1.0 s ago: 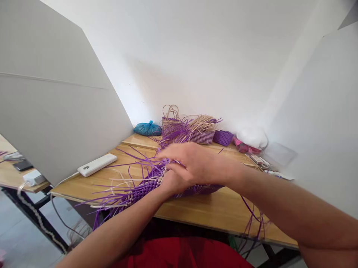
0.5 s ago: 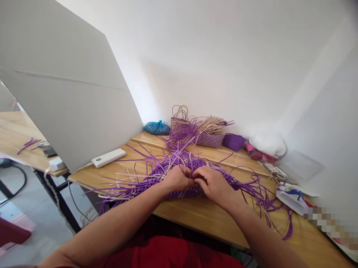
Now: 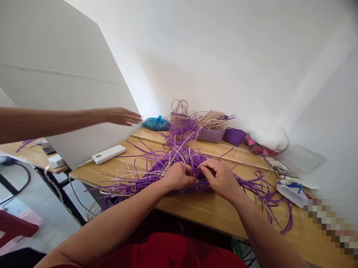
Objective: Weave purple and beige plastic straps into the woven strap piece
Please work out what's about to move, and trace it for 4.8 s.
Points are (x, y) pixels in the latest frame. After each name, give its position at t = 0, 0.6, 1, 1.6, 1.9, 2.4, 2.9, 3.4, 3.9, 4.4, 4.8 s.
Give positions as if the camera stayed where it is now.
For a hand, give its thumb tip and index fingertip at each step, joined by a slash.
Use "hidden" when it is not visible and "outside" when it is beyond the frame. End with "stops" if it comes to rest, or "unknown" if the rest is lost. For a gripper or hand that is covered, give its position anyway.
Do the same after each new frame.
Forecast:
purple and beige woven strap piece: (182, 171) (181, 171) (185, 169) (183, 167) (179, 167) (188, 172) (192, 175) (192, 176) (193, 175) (193, 174) (194, 172)
right hand: (203, 166)/(200, 169) (201, 171)/(196, 173) (201, 172)/(195, 174) (202, 171)/(196, 173) (204, 171)/(199, 171) (198, 170)/(194, 171) (196, 169)/(199, 171) (198, 168)/(199, 169) (202, 170)/(199, 170) (207, 173)/(204, 176) (205, 177)/(206, 179)

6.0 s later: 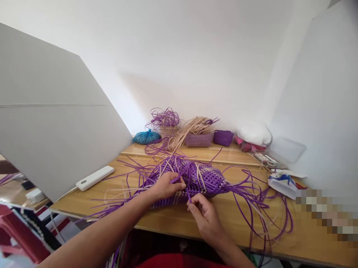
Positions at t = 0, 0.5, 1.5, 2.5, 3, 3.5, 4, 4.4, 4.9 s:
purple and beige woven strap piece: (183, 181) (182, 180) (182, 181) (178, 180) (180, 181) (177, 180) (180, 179) (181, 179) (176, 176)
left hand: (186, 186)/(184, 189) (188, 189)/(186, 190) (186, 194)/(187, 194) (187, 200)/(188, 197) (183, 200)/(183, 194) (179, 200)/(182, 190) (182, 196)/(181, 194) (184, 192)/(183, 191) (182, 192)/(184, 190)
right hand: (191, 205)/(192, 211) (190, 202)/(193, 208) (193, 188)/(190, 191) (197, 154)/(199, 157) (231, 136)/(235, 137) (179, 195)/(181, 195) (249, 138)/(252, 140) (224, 166)/(225, 151) (178, 189)/(173, 183)

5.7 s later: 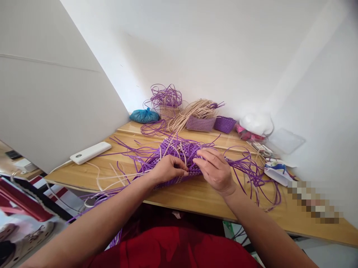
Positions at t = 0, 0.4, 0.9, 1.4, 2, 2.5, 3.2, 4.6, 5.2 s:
right hand: (199, 165)/(191, 162) (194, 178)/(186, 163) (184, 180)/(187, 162) (188, 182)/(187, 164) (186, 183)/(187, 165) (185, 185)/(185, 166) (191, 207)/(192, 215) (193, 169)/(191, 171) (195, 172)/(191, 175)

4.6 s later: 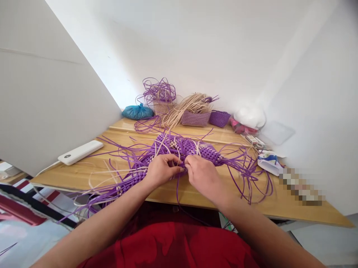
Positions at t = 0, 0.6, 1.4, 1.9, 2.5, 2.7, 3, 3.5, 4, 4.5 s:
left hand: (183, 168)/(179, 164) (185, 169)/(178, 172) (187, 172)/(181, 171) (186, 168)/(182, 170) (185, 167)/(181, 170) (185, 169)/(182, 170) (187, 170)/(182, 170) (187, 169)/(181, 170) (184, 166)/(179, 167) (180, 166)/(177, 169)
right hand: (189, 164)/(186, 166) (191, 167)/(187, 170) (193, 170)/(188, 173) (193, 170)/(191, 172) (188, 170)/(185, 172) (188, 161)/(189, 163) (186, 163)/(187, 165) (212, 115)/(206, 123) (189, 174)/(190, 178) (181, 172)/(181, 174)

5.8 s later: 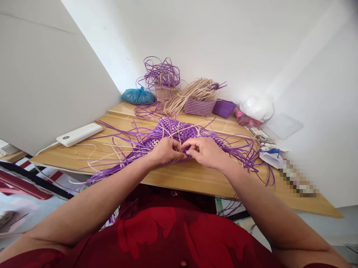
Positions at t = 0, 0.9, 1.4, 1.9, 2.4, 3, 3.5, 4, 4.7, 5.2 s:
right hand: (190, 151)/(181, 151) (173, 151)/(180, 156) (185, 116)/(191, 123) (138, 99)/(145, 112) (182, 141)/(185, 143) (178, 142)/(175, 146) (180, 142)/(176, 145) (176, 136)/(174, 138) (185, 151)/(185, 150) (182, 150)/(180, 149)

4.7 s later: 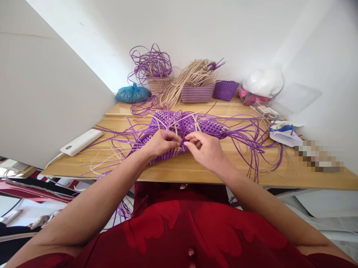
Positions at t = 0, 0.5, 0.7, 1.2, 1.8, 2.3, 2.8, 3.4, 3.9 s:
purple and beige woven strap piece: (178, 134) (177, 133) (178, 134) (179, 134) (179, 131) (178, 132) (177, 131) (176, 135) (182, 144)
left hand: (182, 146)/(183, 145) (182, 147)/(181, 149) (182, 147)/(182, 150) (184, 149)/(183, 150) (182, 144)/(182, 144) (181, 144)/(181, 146) (182, 147)/(181, 147) (183, 149)/(183, 151) (190, 161)/(193, 151)
right hand: (185, 144)/(185, 142) (182, 143)/(180, 142) (184, 144)/(183, 146) (186, 143)/(184, 146) (186, 149)/(184, 149) (187, 158)/(187, 160) (184, 154)/(186, 157) (184, 142)/(183, 145) (199, 108)/(204, 112)

